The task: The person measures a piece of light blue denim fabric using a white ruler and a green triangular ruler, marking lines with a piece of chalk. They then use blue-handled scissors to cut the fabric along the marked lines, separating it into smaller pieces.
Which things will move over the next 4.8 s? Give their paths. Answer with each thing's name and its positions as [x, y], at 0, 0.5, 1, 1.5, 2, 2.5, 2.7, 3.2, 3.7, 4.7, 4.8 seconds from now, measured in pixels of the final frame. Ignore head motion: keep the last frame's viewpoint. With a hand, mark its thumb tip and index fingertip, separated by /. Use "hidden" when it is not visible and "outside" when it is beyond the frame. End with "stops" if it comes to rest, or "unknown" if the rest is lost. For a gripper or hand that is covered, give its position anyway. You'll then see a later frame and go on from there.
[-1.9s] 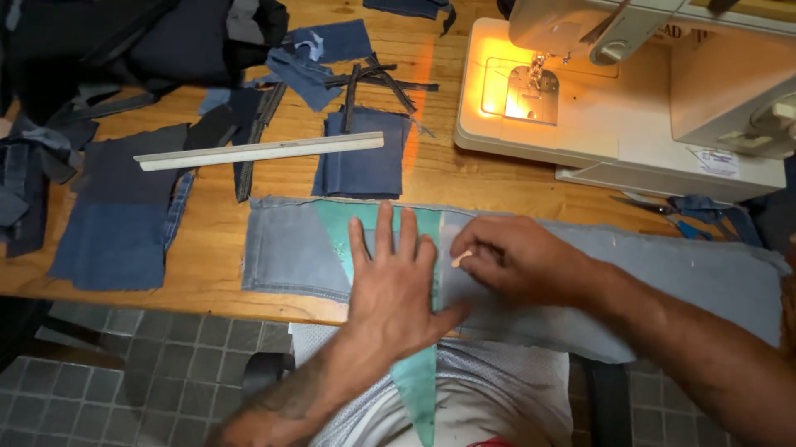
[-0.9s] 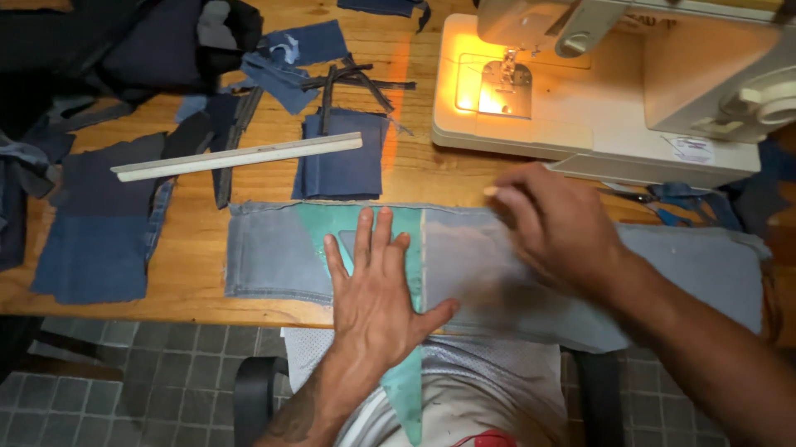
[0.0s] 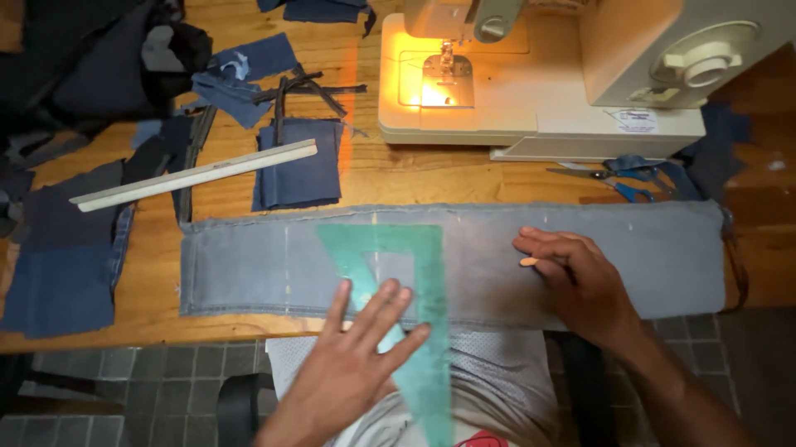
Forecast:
green triangular ruler: [408, 298] [426, 291] [421, 289] [423, 288] [404, 277] [401, 274] [401, 275] [403, 278] [401, 277] stops
light blue denim fabric: [454, 264] [454, 264] [454, 264] [454, 264] [443, 246] [435, 246] stops
piece of chalk: [529, 262] [529, 262] [528, 263] [507, 262] [496, 213] [452, 266] [450, 297] hidden hidden [451, 391] [446, 394]
left hand: [395, 391]/[429, 324] [418, 362]/[452, 299] [413, 360]/[450, 298] [444, 334]/[448, 246] [421, 281]/[406, 212] [433, 297]/[410, 211] [433, 301]/[408, 211] [444, 322]/[406, 210] [442, 320]/[405, 210] [405, 267]/[382, 193] [336, 239]/[311, 195]
right hand: [538, 259]/[529, 256] [540, 260]/[531, 260] [537, 260]/[522, 255] [514, 263]/[517, 268] [506, 210]/[503, 210] [451, 270]/[455, 270] [457, 299]/[453, 300] [453, 266]/[458, 276] [427, 178]/[432, 179] [457, 390]/[457, 391] [454, 380]/[449, 400]

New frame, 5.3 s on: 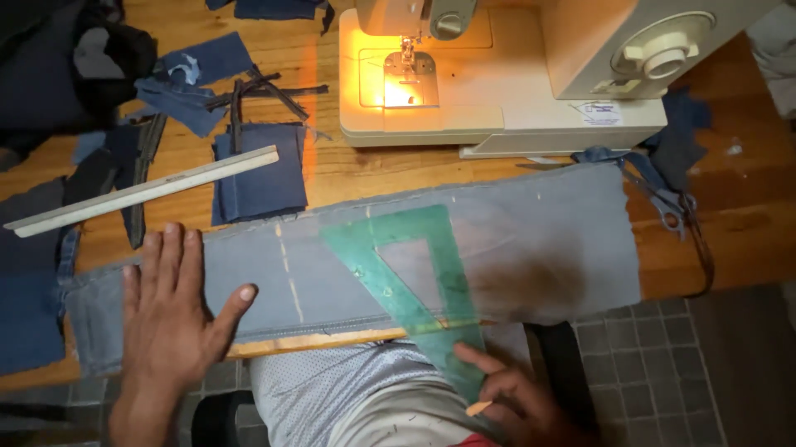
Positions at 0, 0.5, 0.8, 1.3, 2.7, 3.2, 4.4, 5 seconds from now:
green triangular ruler: [425, 286] [421, 264] [419, 263] [414, 265] [416, 259] stops
light blue denim fabric: [361, 267] [354, 264] [357, 260] [357, 260] [362, 248] stops
piece of chalk: [478, 407] [465, 383] [467, 382] [483, 342] [494, 229] [492, 242] [499, 239] [486, 258]
left hand: [247, 289]/[190, 230] [238, 290]/[183, 229] [334, 270]/[325, 221] [434, 296]/[431, 231] [441, 300]/[441, 223] [444, 293]/[443, 222] [442, 295]/[438, 220] [499, 373]/[486, 287]
right hand: [487, 405]/[486, 405] [474, 384]/[472, 384] [474, 380]/[473, 384] [493, 346]/[488, 340] [501, 229]/[501, 230] [488, 244]/[493, 247] [500, 239]/[504, 239] [492, 252]/[494, 257]

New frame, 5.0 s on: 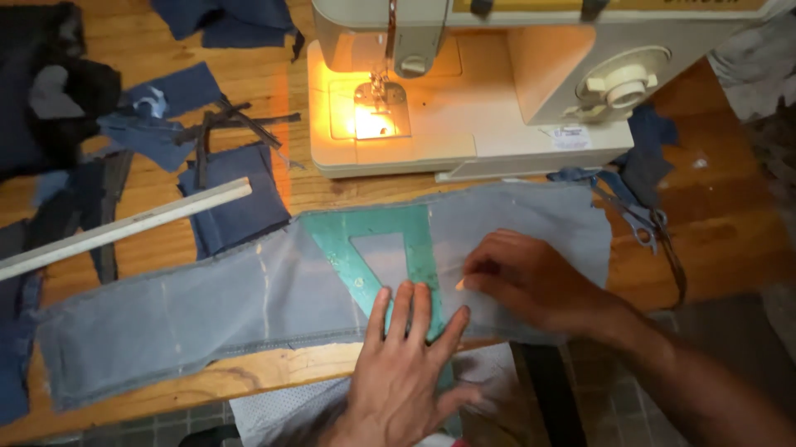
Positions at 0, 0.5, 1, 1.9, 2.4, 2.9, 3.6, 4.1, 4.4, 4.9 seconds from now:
green triangular ruler: [398, 283] [396, 281] [397, 283] [398, 286] [389, 289] [406, 306] [426, 282] [412, 281] [415, 285] [415, 278]
light blue denim fabric: [336, 281] [336, 281] [336, 281] [330, 279] [285, 284] [249, 316] [264, 316] [263, 320] [264, 302] [264, 302]
piece of chalk: [461, 284] [445, 312] [425, 194] [435, 366] [406, 360] [436, 390] [442, 359] [439, 359] [445, 364] [437, 359]
left hand: [480, 397]/[464, 311] [491, 438]/[470, 317] [486, 436]/[470, 317] [314, 324]/[272, 252] [246, 307]/[198, 251] [279, 331]/[249, 274] [401, 324]/[350, 237] [401, 321]/[357, 236] [409, 325]/[358, 243] [404, 319]/[361, 228]
right hand: [466, 279]/[469, 282] [442, 298]/[449, 309] [425, 190]/[438, 195] [437, 388]/[425, 373] [432, 394]/[404, 369] [443, 413]/[431, 396] [445, 384]/[435, 365] [443, 373]/[434, 364] [447, 385]/[439, 371] [437, 380]/[430, 364]

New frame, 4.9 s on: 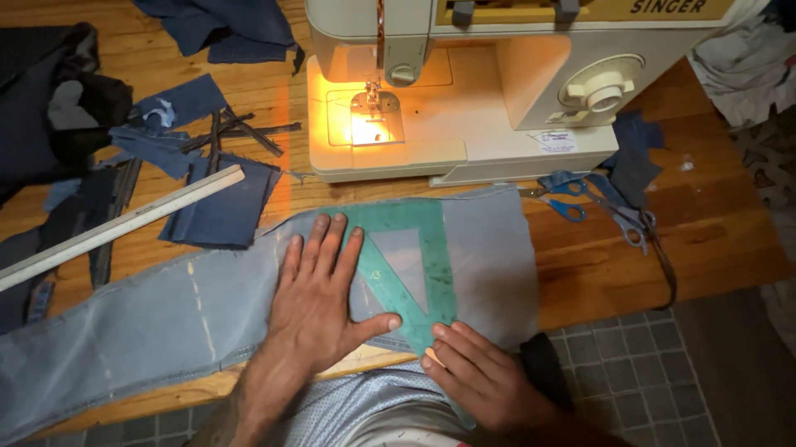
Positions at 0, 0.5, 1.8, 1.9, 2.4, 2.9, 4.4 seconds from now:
light blue denim fabric: [261, 298] [261, 298] [261, 298] [261, 298] [261, 298] [269, 278] [264, 277]
piece of chalk: [432, 355] [427, 357] [426, 351] [425, 352] [489, 288] [478, 242] [442, 228]
left hand: [400, 318]/[358, 230] [433, 318]/[405, 237] [431, 283]/[422, 229] [430, 289]/[422, 228] [434, 292]/[424, 229] [437, 288]/[423, 219] [441, 299]/[434, 187]
right hand: [432, 376]/[425, 360] [433, 379]/[421, 362] [425, 373]/[418, 357] [432, 379]/[419, 357] [471, 332]/[485, 296] [471, 270]/[467, 245] [445, 233]/[437, 227]

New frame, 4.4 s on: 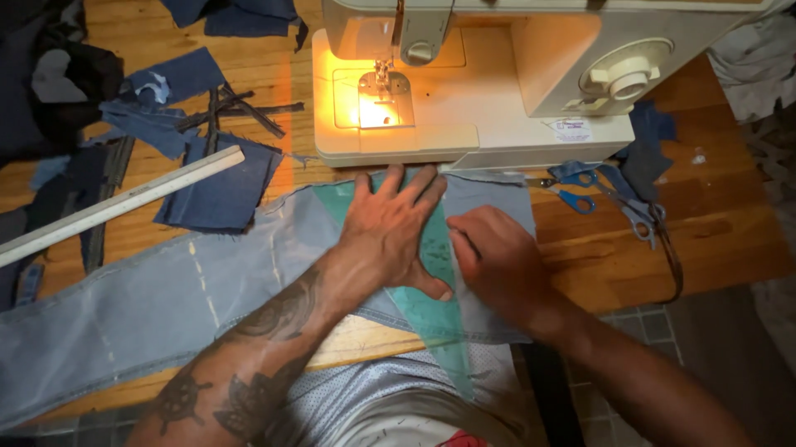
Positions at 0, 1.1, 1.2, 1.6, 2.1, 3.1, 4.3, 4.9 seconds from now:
green triangular ruler: [410, 258] [409, 253] [410, 255] [411, 256] [410, 259] [423, 285] [191, 215] [123, 101]
light blue denim fabric: [264, 267] [264, 267] [264, 267] [264, 267] [264, 267] [277, 287] stops
piece of chalk: [449, 223] [486, 280] [478, 293] [467, 329] [448, 231] [479, 185] [553, 127] [559, 139]
left hand: [447, 296]/[441, 180] [495, 372]/[481, 325] [498, 376]/[490, 332] [500, 362]/[492, 330] [499, 359]/[495, 336] [508, 401]/[510, 383] [163, 272]/[159, 274] [114, 197]/[135, 145]
right hand: [452, 229]/[445, 222] [490, 283]/[483, 278] [480, 297]/[477, 295] [473, 331]/[468, 329] [453, 222]/[441, 217] [490, 193]/[485, 184] [570, 139]/[562, 128] [593, 225]/[577, 211]

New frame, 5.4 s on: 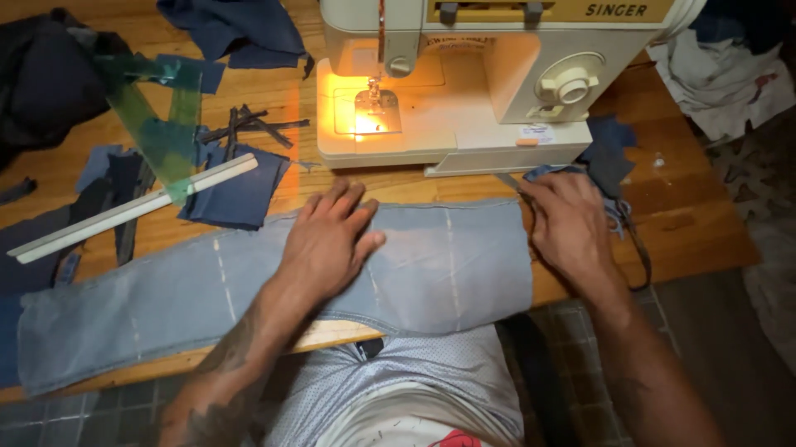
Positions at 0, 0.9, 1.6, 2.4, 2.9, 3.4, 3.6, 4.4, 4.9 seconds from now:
light blue denim fabric: [284, 267] [250, 261] [247, 276] [256, 285] [254, 284] [266, 286] stops
blue-handled scissors: [522, 190] hidden [515, 186] [530, 242] [524, 282] [465, 417] [455, 408] [452, 394] [452, 394]
left hand: [380, 235]/[376, 204] [324, 247]/[318, 201] [324, 252]/[313, 222] [415, 333]/[428, 350] [427, 342]/[417, 357] [433, 342]/[423, 368] [431, 341]/[422, 370] [432, 348]/[423, 369] [434, 354]/[428, 382]
right hand: [533, 201]/[521, 189] [492, 184]/[496, 183] [534, 185]/[541, 188] [547, 270]/[544, 235] [543, 329]/[532, 284] outside/[453, 432] outside/[440, 421] [462, 435]/[441, 401] [462, 436]/[441, 402]

